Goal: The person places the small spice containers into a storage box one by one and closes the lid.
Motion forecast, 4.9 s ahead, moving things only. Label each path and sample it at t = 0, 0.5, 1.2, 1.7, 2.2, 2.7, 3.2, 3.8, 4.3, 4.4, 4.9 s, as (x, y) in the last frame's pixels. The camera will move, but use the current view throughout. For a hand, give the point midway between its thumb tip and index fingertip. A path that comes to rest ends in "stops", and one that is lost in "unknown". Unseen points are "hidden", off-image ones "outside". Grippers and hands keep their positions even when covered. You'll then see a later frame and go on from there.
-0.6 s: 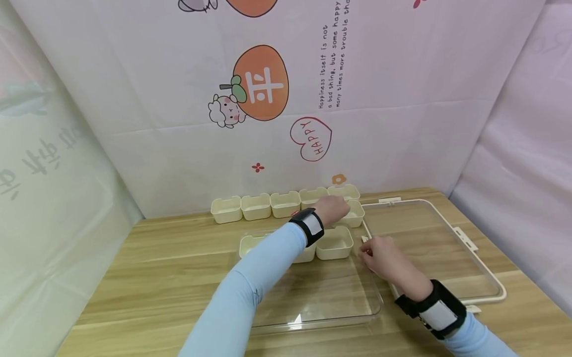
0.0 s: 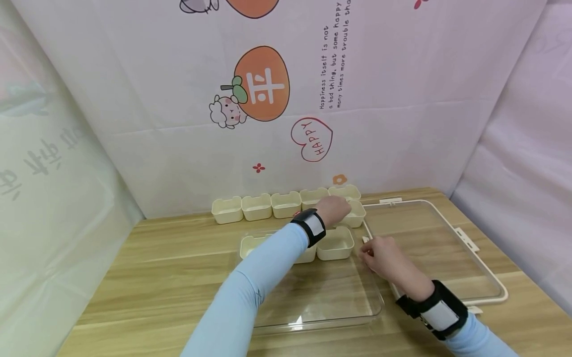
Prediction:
small cream spice container: (353, 213) (354, 212) (355, 209) (345, 211) (340, 213) (329, 223) (319, 237) (305, 256) (291, 263) (288, 265) (276, 271)
left hand: (346, 213) (345, 212) (341, 214) (334, 220) (324, 223) (313, 233) (304, 245) (290, 264) (274, 272) (272, 274) (260, 279)

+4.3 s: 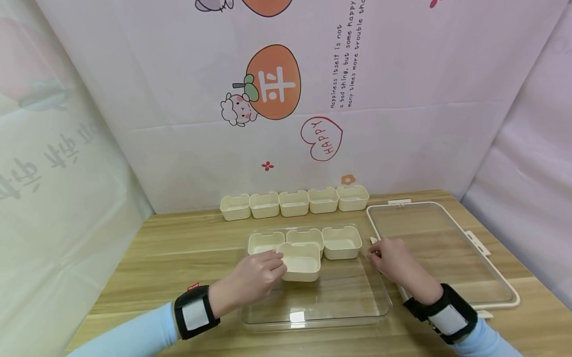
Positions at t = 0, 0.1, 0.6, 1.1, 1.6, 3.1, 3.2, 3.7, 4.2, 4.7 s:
small cream spice container: (299, 262) (297, 263) (284, 269) (270, 271) (267, 272) stops
left hand: (282, 270) (280, 271) (268, 276) (256, 280) (253, 282) (257, 284) (259, 283) (261, 264) (252, 245) (247, 229)

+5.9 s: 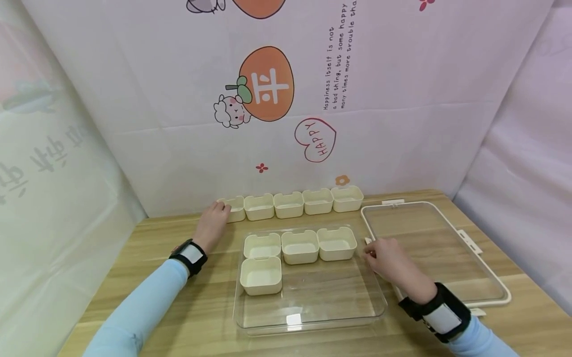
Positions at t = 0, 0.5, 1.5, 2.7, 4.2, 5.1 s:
small cream spice container: (232, 209) (232, 208) (230, 209) (229, 210) (260, 218) (283, 235)
left hand: (230, 212) (227, 214) (225, 215) (227, 217) (256, 233) (277, 249)

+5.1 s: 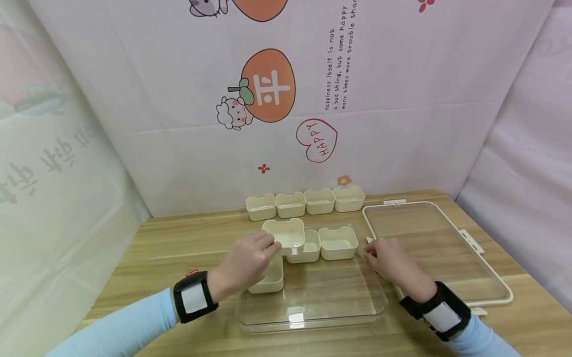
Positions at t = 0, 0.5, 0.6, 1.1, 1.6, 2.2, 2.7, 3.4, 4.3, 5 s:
small cream spice container: (284, 234) (296, 244) (298, 245) (308, 256) (310, 262) (311, 267) (311, 268) (312, 269) (306, 270) (304, 270)
left hand: (279, 248) (290, 255) (291, 256) (300, 266) (301, 272) (297, 275) (298, 277) (303, 279) (298, 281) (293, 282)

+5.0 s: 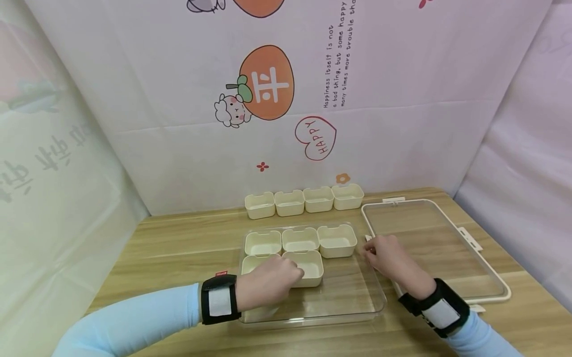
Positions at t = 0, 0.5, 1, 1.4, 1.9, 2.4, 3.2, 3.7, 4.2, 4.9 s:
left hand: (292, 281) (284, 258) (272, 229) (262, 215) (260, 209) (256, 210) (254, 214) (254, 212) (254, 211) (257, 206)

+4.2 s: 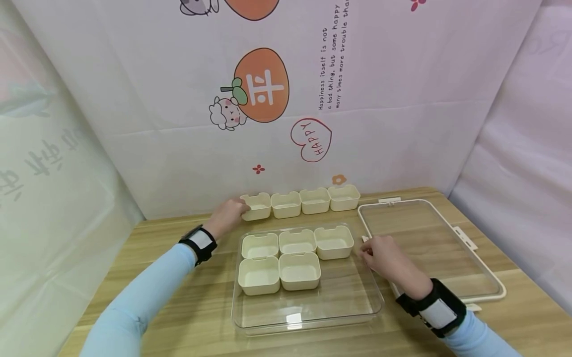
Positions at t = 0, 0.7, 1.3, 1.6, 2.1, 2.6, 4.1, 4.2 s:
small cream spice container: (256, 206) (259, 202) (272, 206) (279, 209) (288, 214) (298, 220) (337, 243) (338, 244)
left hand: (250, 213) (254, 208) (267, 213) (272, 217) (280, 221) (288, 226) (323, 247) (323, 248)

